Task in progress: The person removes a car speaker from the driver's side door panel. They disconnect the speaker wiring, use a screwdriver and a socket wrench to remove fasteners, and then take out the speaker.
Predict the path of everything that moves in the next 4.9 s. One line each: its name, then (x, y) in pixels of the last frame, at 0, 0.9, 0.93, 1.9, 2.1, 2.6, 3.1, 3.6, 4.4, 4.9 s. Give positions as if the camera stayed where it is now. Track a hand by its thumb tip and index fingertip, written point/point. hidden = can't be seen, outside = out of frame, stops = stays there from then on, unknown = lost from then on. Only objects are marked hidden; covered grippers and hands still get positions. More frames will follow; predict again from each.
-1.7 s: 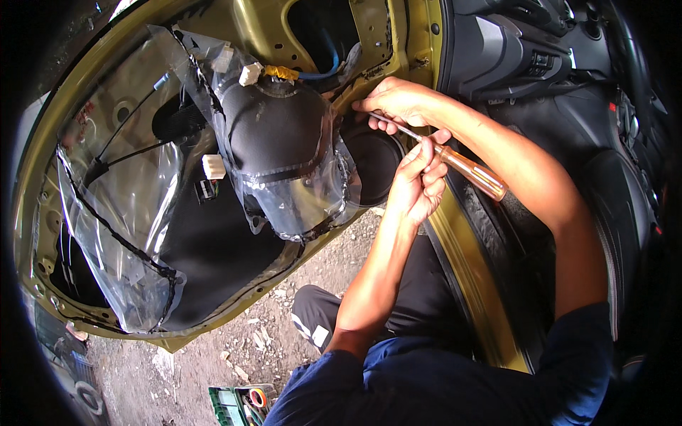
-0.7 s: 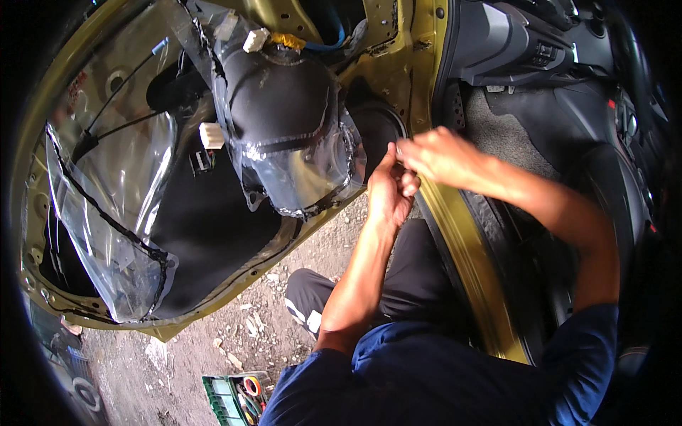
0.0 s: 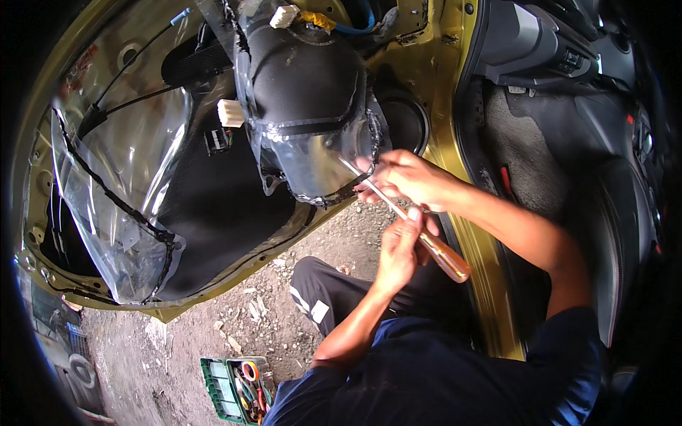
screwdriver with amber handle: (418, 229) (397, 218) (398, 217) (387, 212) (388, 206) (381, 198) (381, 205) (379, 208) (363, 204) (364, 198)
left hand: (408, 211)/(432, 233) (393, 204)/(416, 229) (393, 204)/(415, 228) (380, 201)/(412, 224) (381, 202)/(419, 210) (392, 205)/(416, 205) (393, 199)/(414, 205) (392, 191)/(408, 196) (376, 190)/(392, 194) (370, 188)/(381, 187)
right hand: (362, 158)/(355, 177) (431, 217)/(416, 227) (431, 217)/(416, 227) (457, 242)/(417, 282) (455, 240)/(407, 262) (425, 255)/(424, 217) (425, 265)/(426, 226) (459, 233)/(431, 211) (440, 267)/(413, 221) (422, 275)/(409, 227)

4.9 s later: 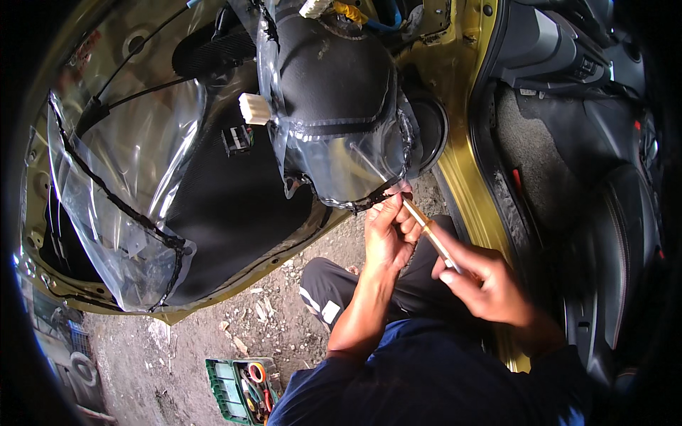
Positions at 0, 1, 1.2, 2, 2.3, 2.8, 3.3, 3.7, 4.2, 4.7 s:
screwdriver with amber handle: (412, 209) (477, 211) (506, 214) (530, 214) (480, 249) (313, 342) (256, 401) (260, 393) stops
left hand: (393, 191)/(404, 190) (339, 145)/(351, 146) (338, 143)/(350, 143) (331, 165)/(342, 157) (402, 243)/(413, 244) (319, 324)/(339, 313) (253, 407)/(262, 404) (281, 329)/(282, 325) (363, 184)/(335, 164) (369, 160)/(344, 146)
right hand: (445, 280)/(434, 233) (459, 258)/(445, 221) (460, 260)/(448, 226) (507, 254)/(488, 231) (445, 280)/(434, 265) (365, 316)/(356, 312) (445, 150)/(435, 151) (438, 150)/(432, 147) (438, 129)/(432, 127) (437, 122)/(426, 130)

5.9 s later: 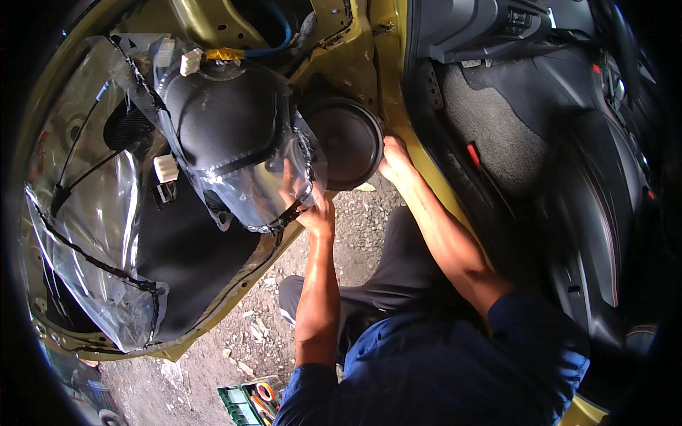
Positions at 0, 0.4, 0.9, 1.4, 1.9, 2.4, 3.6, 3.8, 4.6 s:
round black car speaker: (338, 143) (380, 173) (509, 213) (588, 373) hidden (642, 261) (631, 216) (642, 164) (594, 101)
left hand: (311, 173)/(283, 164) (353, 203)/(332, 188) (310, 188)/(332, 198) (385, 262)/(394, 272) (484, 223)/(483, 215) (632, 165)/(632, 165) (596, 138)/(588, 134) (598, 139)/(591, 134) (599, 155)/(593, 147)
right hand: (378, 131)/(365, 123) (417, 166)/(403, 160) (480, 205)/(468, 195) (577, 310)/(573, 299) (639, 276)/(642, 272) (618, 258)/(618, 247) (637, 241)/(631, 237) (660, 198)/(654, 191) (584, 114)/(580, 117)

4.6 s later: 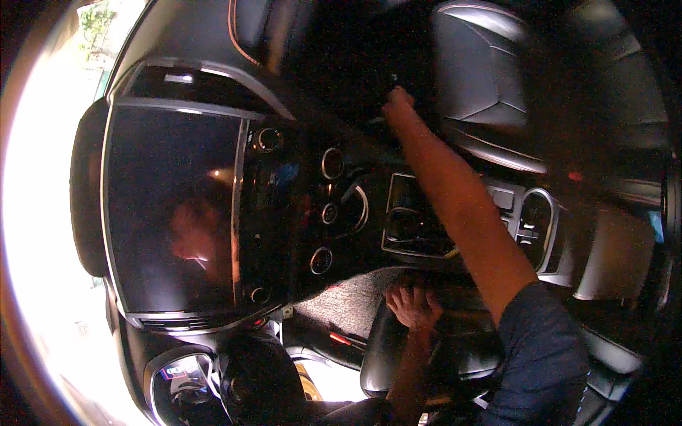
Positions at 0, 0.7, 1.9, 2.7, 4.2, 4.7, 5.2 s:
round black car speaker: (389, 91) (390, 114) hidden hidden hidden hidden hidden
metal T-handle socket wrench: (366, 352) (366, 352) (366, 352) (369, 355) (331, 408) (335, 381) (324, 414)
left hand: (430, 290)/(420, 277) (429, 284)/(418, 276) outside outside outside (357, 411)/(353, 408) (339, 414)/(337, 407)
right hand: (392, 84)/(392, 88) (395, 97)/(388, 98) (453, 404)/(453, 397) (392, 351)/(392, 344) (361, 397)/(368, 395) (367, 374)/(370, 370) (357, 401)/(359, 400)

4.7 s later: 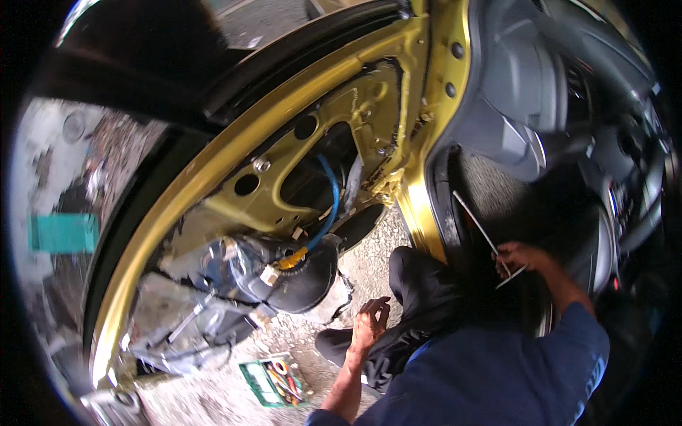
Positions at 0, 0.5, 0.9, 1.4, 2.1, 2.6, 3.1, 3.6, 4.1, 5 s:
metal T-handle socket wrench: (482, 233) (471, 250) (486, 266) (461, 281) (385, 278) (368, 219) (388, 191) (357, 211) (356, 212) (388, 169)
left hand: (386, 308)/(387, 300) (433, 280)/(428, 271) (481, 266)/(469, 249) (464, 279)/(457, 265) (405, 285)/(395, 268) (392, 251)/(379, 226) (381, 241)/(371, 215) (359, 238)/(344, 209) (366, 236)/(348, 207) (380, 179)/(377, 159)
right hand: (496, 260)/(494, 261) (492, 273)/(486, 275) (490, 288)/(487, 290) (474, 296)/(472, 296) (438, 306)/(420, 313) (431, 303)/(414, 283) (415, 284)/(412, 275) (400, 279)/(390, 261) (399, 280)/(387, 262) (412, 243)/(402, 226)

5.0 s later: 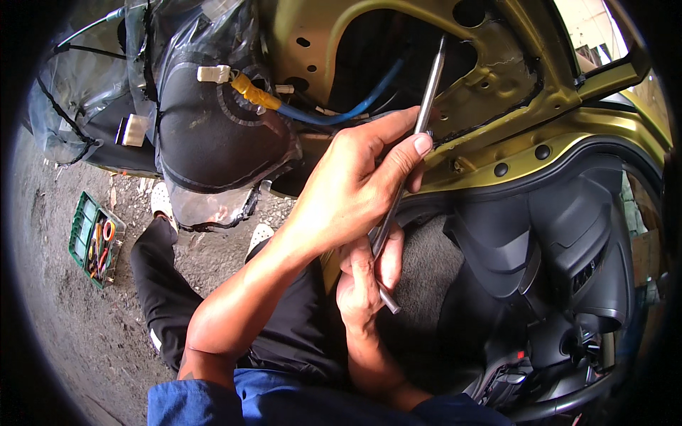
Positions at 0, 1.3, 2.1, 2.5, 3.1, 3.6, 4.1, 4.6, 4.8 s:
metal T-handle socket wrench: (410, 158) (387, 178) (411, 171) (419, 160) (423, 163) (415, 180) (421, 187) (416, 187) (409, 189)
left hand: (432, 141)/(435, 130) (403, 328)/(436, 298) (399, 217)/(396, 190) (433, 168)/(421, 168) (452, 174)/(433, 158) (429, 176)/(422, 155) (442, 178)/(431, 158) (428, 168)/(414, 156) (439, 175)/(421, 157)
right hand: (360, 241)/(364, 217) (402, 232)/(346, 185) (381, 237)/(370, 226) (414, 205)/(401, 182) (406, 219)/(398, 192) (398, 253)/(376, 244) (400, 271)/(378, 267) (400, 259)/(376, 247) (386, 254)/(373, 255)

